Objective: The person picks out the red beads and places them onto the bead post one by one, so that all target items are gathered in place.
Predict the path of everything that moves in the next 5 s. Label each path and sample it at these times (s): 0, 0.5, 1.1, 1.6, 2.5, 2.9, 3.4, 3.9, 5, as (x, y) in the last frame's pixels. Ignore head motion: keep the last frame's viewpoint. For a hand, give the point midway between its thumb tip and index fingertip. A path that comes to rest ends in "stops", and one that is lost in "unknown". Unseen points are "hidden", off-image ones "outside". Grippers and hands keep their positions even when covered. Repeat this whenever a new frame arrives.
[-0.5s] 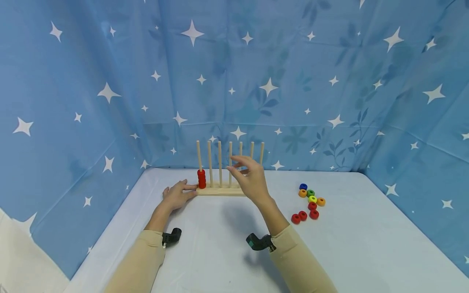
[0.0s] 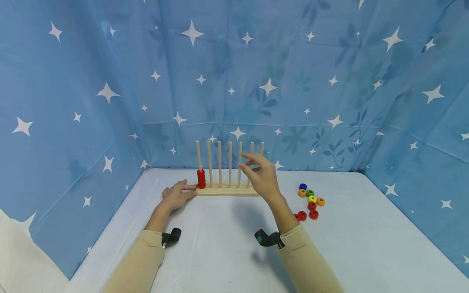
right hand: (244, 160) (253, 162) (270, 168) (279, 173) (286, 188) (289, 195) (294, 207) (297, 215) (295, 217)

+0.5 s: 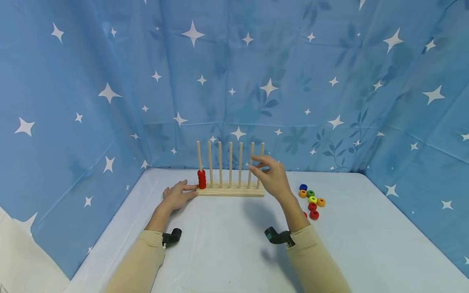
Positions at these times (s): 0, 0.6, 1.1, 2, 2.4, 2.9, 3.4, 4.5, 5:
right hand: (253, 163) (271, 168) (280, 174) (286, 188) (289, 195) (294, 208) (297, 216) stops

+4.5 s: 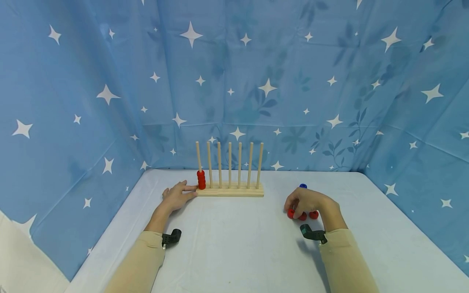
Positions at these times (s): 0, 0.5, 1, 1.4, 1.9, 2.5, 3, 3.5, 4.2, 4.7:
red bead: (291, 214) (291, 213) (290, 209) (288, 200) (285, 186) (280, 176) (275, 173) (268, 168) (253, 162) (243, 154)
right hand: (295, 217) (295, 217) (292, 213) (289, 204) (285, 187) (282, 177) (277, 174) (269, 169) (254, 162) (244, 155)

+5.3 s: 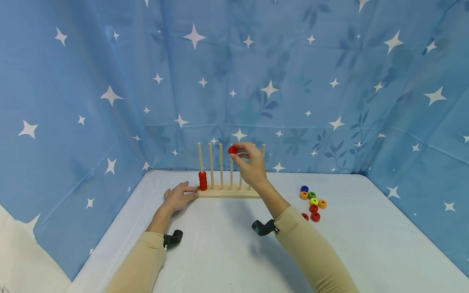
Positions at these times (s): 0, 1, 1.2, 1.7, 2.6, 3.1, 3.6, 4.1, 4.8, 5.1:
red bead: (232, 151) (220, 148) (217, 147) (213, 146) (203, 144) (201, 144) stops
right hand: (234, 150) (220, 147) (218, 146) (213, 145) (204, 144) (202, 144) stops

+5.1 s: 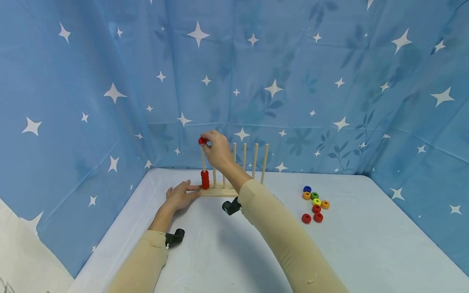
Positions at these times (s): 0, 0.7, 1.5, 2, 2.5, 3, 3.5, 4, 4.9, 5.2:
red bead: (202, 141) (202, 141) (205, 169) stops
right hand: (203, 140) (202, 140) (203, 140) (205, 137) (209, 143) (219, 154) (224, 160) (227, 164) (238, 163) (242, 163)

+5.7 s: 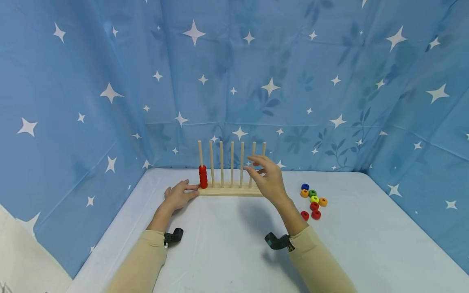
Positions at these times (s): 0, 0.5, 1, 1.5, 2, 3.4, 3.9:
right hand: (250, 163) (262, 166) (273, 172) (278, 179) (287, 182) (305, 211) (304, 216)

